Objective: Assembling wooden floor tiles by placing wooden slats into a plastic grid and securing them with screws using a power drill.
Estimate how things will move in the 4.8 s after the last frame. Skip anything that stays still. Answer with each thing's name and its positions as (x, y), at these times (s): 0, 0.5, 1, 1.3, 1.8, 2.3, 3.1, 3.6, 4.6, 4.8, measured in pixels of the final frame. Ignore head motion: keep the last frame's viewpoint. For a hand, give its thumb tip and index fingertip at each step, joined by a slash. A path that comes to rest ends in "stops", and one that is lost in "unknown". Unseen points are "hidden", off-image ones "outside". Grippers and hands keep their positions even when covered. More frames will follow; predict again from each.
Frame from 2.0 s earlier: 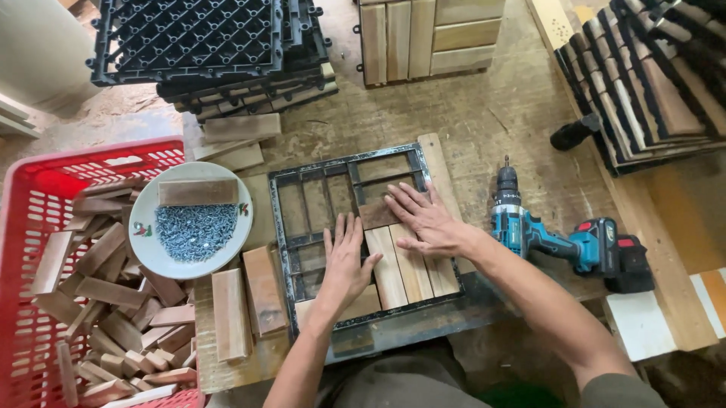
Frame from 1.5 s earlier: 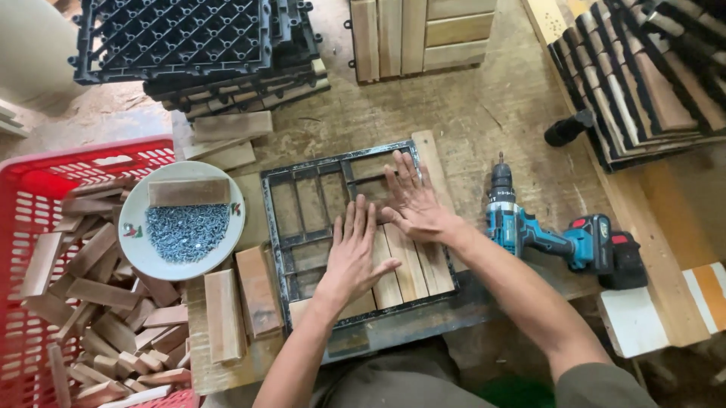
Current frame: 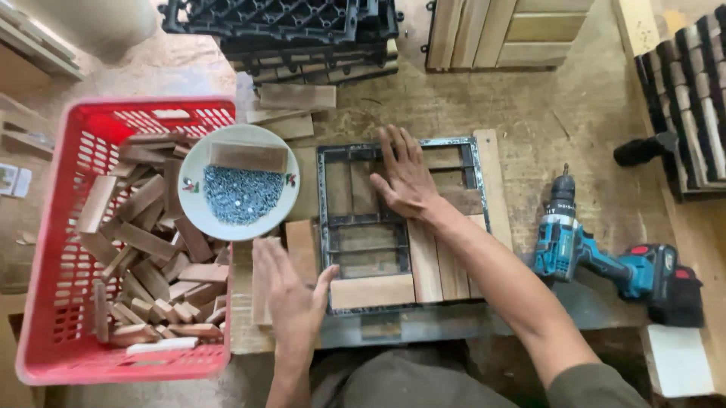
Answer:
reddish-brown wooden slat: (302, 252) (298, 269) (346, 246) (384, 233) (436, 176) (428, 183) (433, 169) (388, 188) stops
left hand: (336, 266)/(265, 238) (284, 287)/(247, 269) (359, 303)/(356, 263) (393, 285)/(387, 253) (396, 239)/(368, 206) (409, 216)/(401, 179) (395, 214)/(385, 180) (373, 219)/(368, 185) (385, 227)/(373, 194) (384, 226)/(370, 192)
right hand: (372, 177)/(382, 131) (293, 271)/(304, 224) (372, 198)/(367, 194) (410, 198)/(380, 195) (430, 192)/(420, 174) (425, 210)/(417, 184) (426, 184)/(416, 169) (372, 178)/(380, 170) (370, 191)/(380, 157) (369, 184)/(377, 151)

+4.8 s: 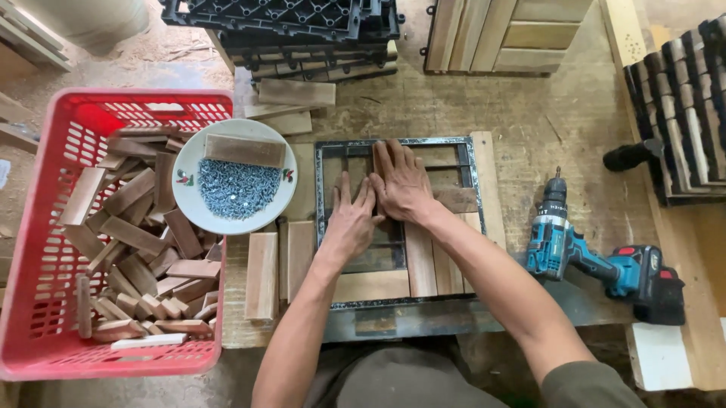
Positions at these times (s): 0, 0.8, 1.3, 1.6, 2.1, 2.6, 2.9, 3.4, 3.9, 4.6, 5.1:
pale wooden slat: (261, 275) (261, 275) (261, 275) (271, 261) (364, 223) (410, 183) (447, 173) (441, 173) (440, 173) (451, 173) (451, 173)
left hand: (386, 219)/(372, 185) (376, 223)/(363, 177) (301, 270)/(244, 251) (285, 280)/(252, 264) (363, 241)/(372, 233) (373, 190)/(367, 172) (406, 178)/(415, 165) (412, 191)/(405, 157) (413, 189)/(405, 168) (410, 191)/(401, 166) (368, 197)/(344, 165)
right hand: (370, 176)/(379, 144) (360, 163)/(372, 121) (334, 213)/(334, 179) (304, 238)/(299, 209) (369, 203)/(369, 171) (423, 200)/(435, 157) (465, 187)/(474, 158) (450, 195)/(465, 160) (447, 201)/(464, 159) (457, 119)/(477, 82) (392, 130)/(410, 88)

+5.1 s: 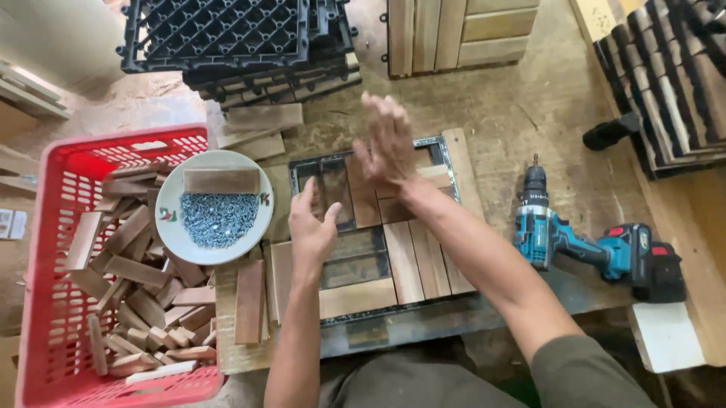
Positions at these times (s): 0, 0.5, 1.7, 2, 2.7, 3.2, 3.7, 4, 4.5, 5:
brown wooden slat: (248, 301) (253, 281) (365, 232) (368, 225) (378, 253) (426, 182) (400, 156) (403, 153) stops
left hand: (338, 207)/(311, 179) (268, 279)/(238, 273) (347, 229)/(341, 208) (361, 229)/(342, 191) (377, 213)/(395, 210) (361, 208)/(368, 202) (361, 213)/(348, 200) (379, 192)/(350, 163) (400, 181)/(378, 147) (391, 169)/(377, 144)
right hand: (353, 139)/(363, 96) (365, 183)/(360, 165) (375, 232)/(356, 214) (371, 237)/(365, 210) (389, 262)/(364, 237) (439, 153)/(409, 162) (394, 170)/(381, 156) (397, 184)/(382, 153) (443, 109)/(461, 66) (447, 140)/(440, 118)

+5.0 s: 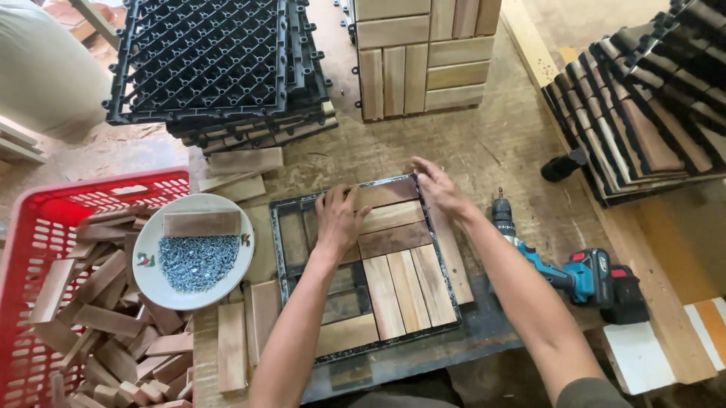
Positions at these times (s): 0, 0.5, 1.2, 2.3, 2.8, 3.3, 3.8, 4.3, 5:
brown wooden slat: (386, 193) (385, 194) (366, 178) (318, 230) stops
grey-brown wooden slat: (267, 320) (267, 320) (267, 320) (267, 320) (267, 320) (267, 320) (266, 317) (301, 283) (334, 273)
left hand: (370, 209)/(356, 186) (371, 209)/(359, 190) (305, 250)/(282, 232) (320, 246)/(315, 243) (325, 258)/(306, 238) (285, 323)/(247, 304) (263, 315)/(264, 301) (290, 287)/(271, 250) (333, 271)/(322, 230)
right hand: (421, 181)/(413, 161) (409, 189)/(405, 178) (378, 190)/(375, 184) (321, 243)/(323, 208) (300, 227)/(298, 194) (300, 229)/(302, 192) (303, 259)/(293, 236) (317, 288)/(293, 269) (344, 325)/(333, 261)

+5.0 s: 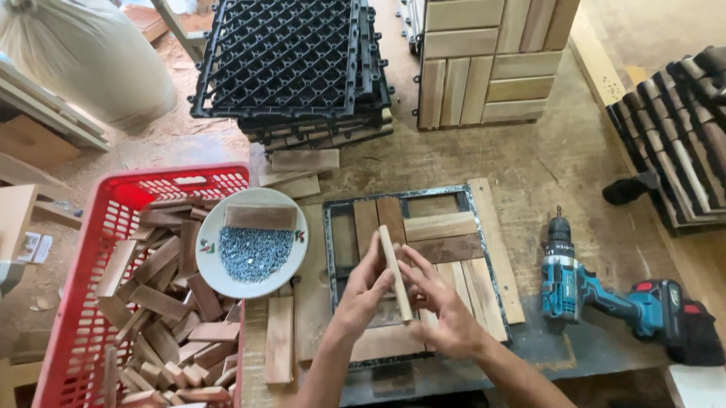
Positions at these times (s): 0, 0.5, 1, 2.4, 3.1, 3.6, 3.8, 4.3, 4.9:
grey-brown wooden slat: (395, 273) (425, 248) (428, 201) (434, 202) stops
light tan wooden slat: (279, 339) (279, 339) (279, 339) (279, 339) (279, 339) (281, 323) (282, 344) (351, 308) (376, 304)
left hand: (393, 272)/(379, 231) (394, 202)/(442, 246) (410, 220)/(395, 189) (440, 244)/(426, 200) (391, 296)/(354, 252) (292, 324)/(269, 307) (291, 325)/(278, 310) (341, 305)/(318, 266) (318, 280)/(338, 269)
right hand: (408, 325)/(393, 262) (431, 264)/(420, 225) (429, 213)/(415, 198) (426, 198)/(438, 160) (431, 169)/(448, 132) (417, 221)/(427, 191) (418, 253)/(427, 223) (371, 303)/(343, 301) (397, 295)/(367, 304)

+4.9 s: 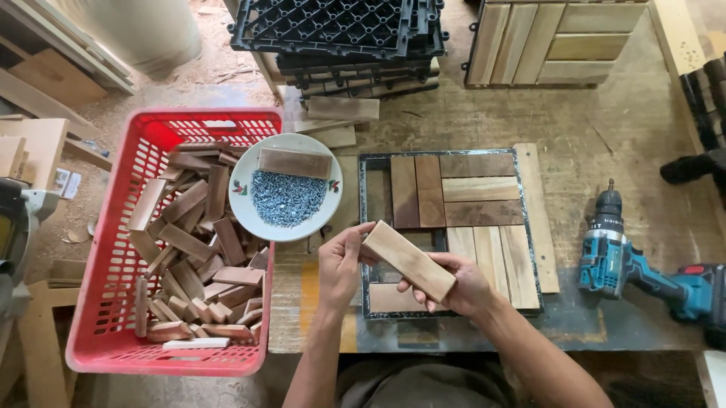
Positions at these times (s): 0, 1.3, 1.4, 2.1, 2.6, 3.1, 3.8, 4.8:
light tan wooden slat: (410, 261) (404, 241) (407, 240) (410, 240) (409, 239) (411, 239) (411, 242) (385, 258)
left hand: (355, 230)/(374, 222) (368, 265)/(367, 239) (366, 264)/(358, 227) (378, 266)/(367, 229) (378, 262)/(366, 226) (386, 266)/(373, 228) (391, 262)/(380, 223) (367, 278)/(356, 245)
right hand: (431, 254)/(398, 261) (421, 262)/(410, 245) (445, 241)/(434, 229) (430, 261)/(450, 210) (429, 258)/(444, 207) (429, 256)/(443, 212) (467, 254)/(466, 234) (433, 260)/(450, 230)

